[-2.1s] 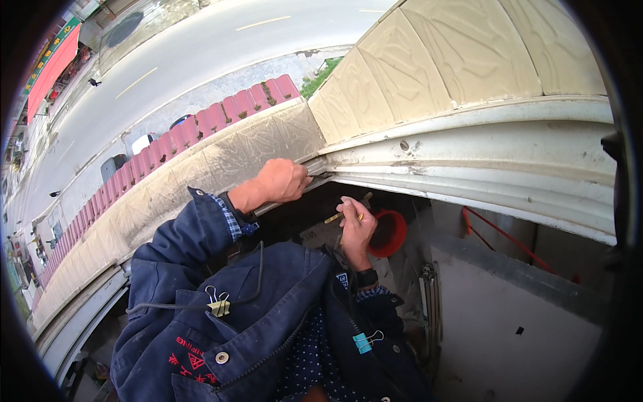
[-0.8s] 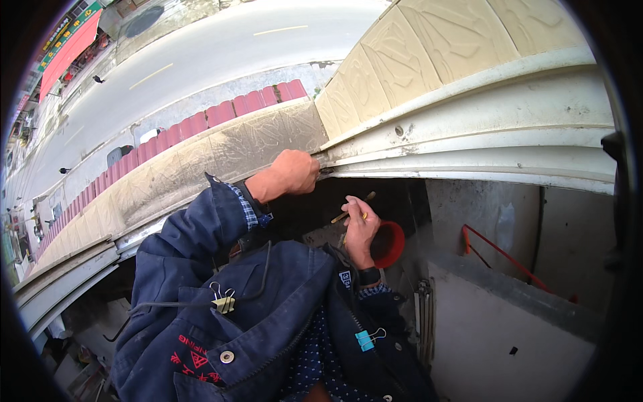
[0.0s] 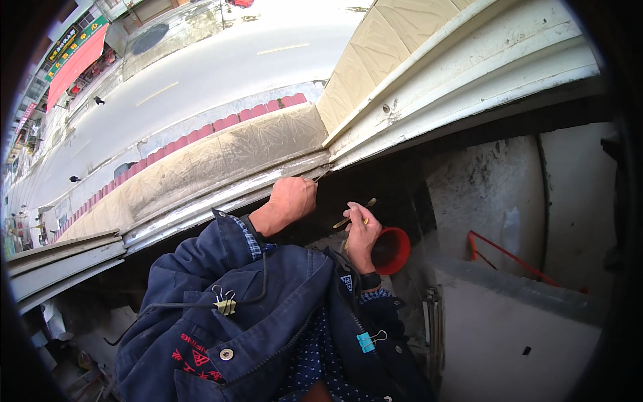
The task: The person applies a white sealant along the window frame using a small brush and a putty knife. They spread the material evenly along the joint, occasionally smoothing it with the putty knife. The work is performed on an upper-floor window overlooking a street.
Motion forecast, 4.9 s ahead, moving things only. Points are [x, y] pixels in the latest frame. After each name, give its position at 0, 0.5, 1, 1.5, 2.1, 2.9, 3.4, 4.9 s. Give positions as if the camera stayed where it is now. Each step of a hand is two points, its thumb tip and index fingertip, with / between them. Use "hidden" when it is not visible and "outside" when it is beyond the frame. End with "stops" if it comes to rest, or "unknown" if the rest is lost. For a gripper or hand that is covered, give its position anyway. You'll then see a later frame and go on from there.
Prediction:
small yellow-handled brush: [354, 214] [328, 224] [286, 228] [209, 262] [205, 266] [208, 266] [207, 268] [230, 259]
narrow metal putty knife: [320, 176] [293, 213] [263, 228] [200, 263] [202, 267] [208, 273] [206, 276] [228, 257]
left hand: [313, 191]/[302, 196] [286, 220]/[275, 229] [259, 239]/[254, 244] [209, 274]/[209, 278] [216, 279]/[214, 280] [217, 282]/[215, 285] [217, 285]/[214, 288] [228, 279]/[224, 275]
right hand: [354, 206]/[349, 202] [328, 217]/[321, 215] [280, 214]/[277, 224] [196, 256]/[208, 265] [193, 265]/[207, 270] [200, 267]/[203, 270] [192, 261]/[203, 271] [222, 249]/[224, 257]

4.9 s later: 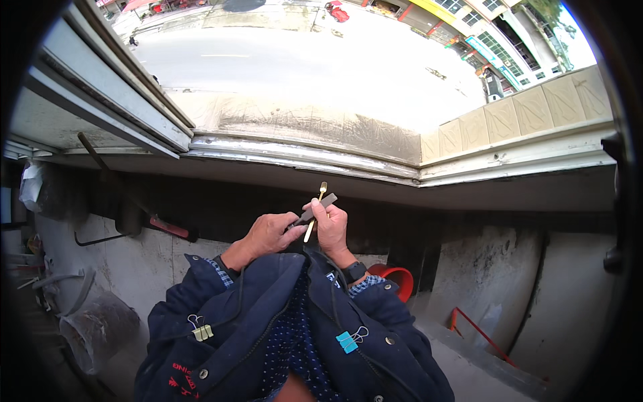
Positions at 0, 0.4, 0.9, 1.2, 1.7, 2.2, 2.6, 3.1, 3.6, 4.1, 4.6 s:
small yellow-handled brush: [314, 213] [353, 211] [368, 207] [358, 192] [357, 170] [387, 178] [395, 181] [398, 179] [382, 193] [382, 175] [391, 173]
narrow metal putty knife: [314, 210] [354, 208] [367, 205] [380, 197] [395, 223] [407, 229] [412, 233] [411, 232] [406, 230] [408, 236] [413, 243]
left hand: [302, 230]/[295, 226] [335, 229]/[321, 230] [352, 217]/[338, 229] [347, 189]/[327, 200] [345, 164]/[329, 174] [379, 174]/[360, 179] [390, 180]/[374, 186] [390, 177]/[383, 186] [372, 191]/[364, 188] [372, 173]/[363, 178] [383, 169]/[376, 176]
right hand: [316, 200]/[307, 209] [362, 199]/[347, 203] [377, 200]/[361, 200] [391, 195]/[375, 192] [408, 224]/[394, 217] [420, 231]/[405, 222] [425, 233]/[411, 227] [423, 233]/[409, 226] [419, 230]/[403, 223] [420, 237]/[405, 229] [425, 243]/[411, 234]

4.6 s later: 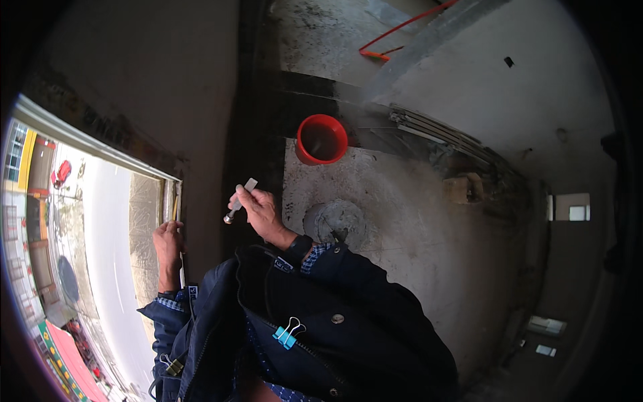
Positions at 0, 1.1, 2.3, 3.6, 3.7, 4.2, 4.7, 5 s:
small yellow-handled brush: [175, 209] [201, 224] [182, 226] [185, 194] stops
narrow metal putty knife: [240, 200] [221, 199] [230, 172] [242, 177] [241, 177] [246, 179] stops
left hand: [172, 222]/[181, 226] [200, 234]/[204, 240] [179, 237]/[185, 245] [181, 204]/[188, 211] [182, 206]/[189, 213] [181, 208]/[186, 215] [184, 198]/[194, 205] [182, 201]/[193, 207]
right hand: [239, 186]/[231, 199] [216, 184]/[215, 199] [219, 158]/[231, 176] [232, 164]/[241, 182] [231, 163]/[240, 182] [235, 165]/[245, 184] stops

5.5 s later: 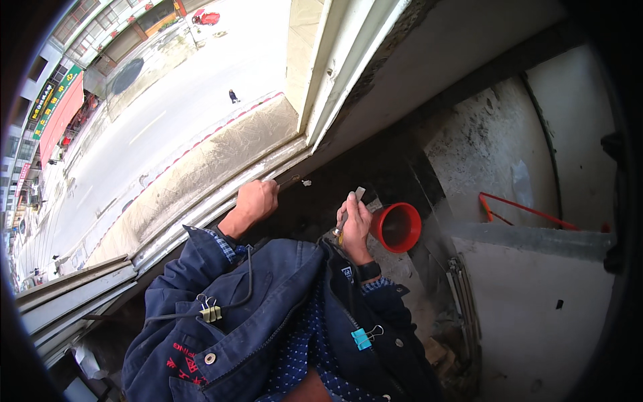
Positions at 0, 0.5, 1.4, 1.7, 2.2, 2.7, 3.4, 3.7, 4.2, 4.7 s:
small yellow-handled brush: [289, 185] [278, 169] [300, 158] [299, 159] [298, 160] [289, 179] [301, 157] [301, 158] [300, 156] [292, 180]
left hand: [279, 186]/[271, 194] [267, 175]/[263, 183] [293, 160]/[296, 165] [292, 161]/[296, 166] [290, 162]/[293, 166] [280, 184]/[280, 186] [294, 158]/[296, 163] [293, 161]/[297, 165] [291, 161]/[295, 165] [281, 185]/[284, 186]

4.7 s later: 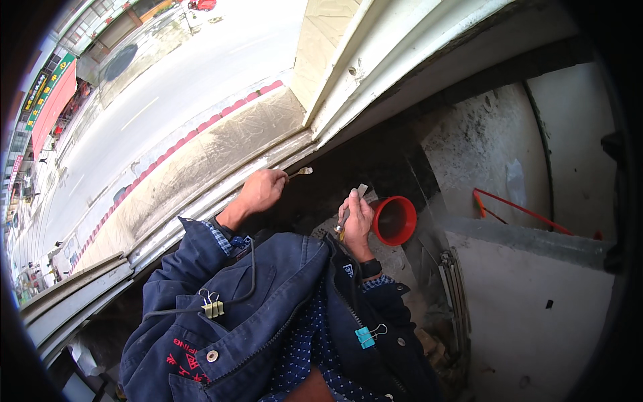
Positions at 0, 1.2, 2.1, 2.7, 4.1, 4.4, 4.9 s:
small yellow-handled brush: [294, 175] [303, 153] [264, 154] [284, 154] [282, 162] [282, 161] [307, 146]
left hand: [283, 180]/[286, 181] [294, 155]/[296, 160] [255, 154]/[258, 159] [272, 160]/[271, 164] [269, 167]/[270, 170] [269, 166]/[269, 170] [299, 152]/[300, 157]

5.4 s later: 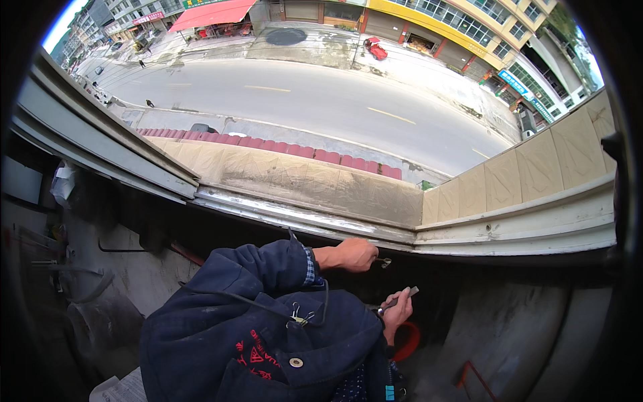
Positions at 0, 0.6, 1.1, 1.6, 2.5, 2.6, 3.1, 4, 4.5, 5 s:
small yellow-handled brush: [380, 260] [368, 233] [384, 239] [397, 245] [395, 241] [399, 241] [379, 255] [390, 242] [391, 242] [386, 244]
narrow metal putty knife: [398, 299] [395, 302] [395, 315] [393, 313] [393, 317] [394, 317] [393, 312] [396, 311] stops
left hand: [373, 259]/[371, 260] [359, 234]/[357, 233] [374, 237]/[371, 240] [390, 242]/[384, 245] [389, 239]/[383, 240] [393, 239]/[386, 240] [370, 250]/[367, 251] [383, 243]/[380, 244] [381, 244]/[380, 243] [377, 244]/[375, 245]
right hand: [410, 289]/[396, 297] [406, 290]/[392, 299] [408, 307]/[392, 313] [407, 306]/[391, 311] [405, 310]/[389, 315] [405, 310]/[389, 315] [405, 304]/[389, 310] unknown

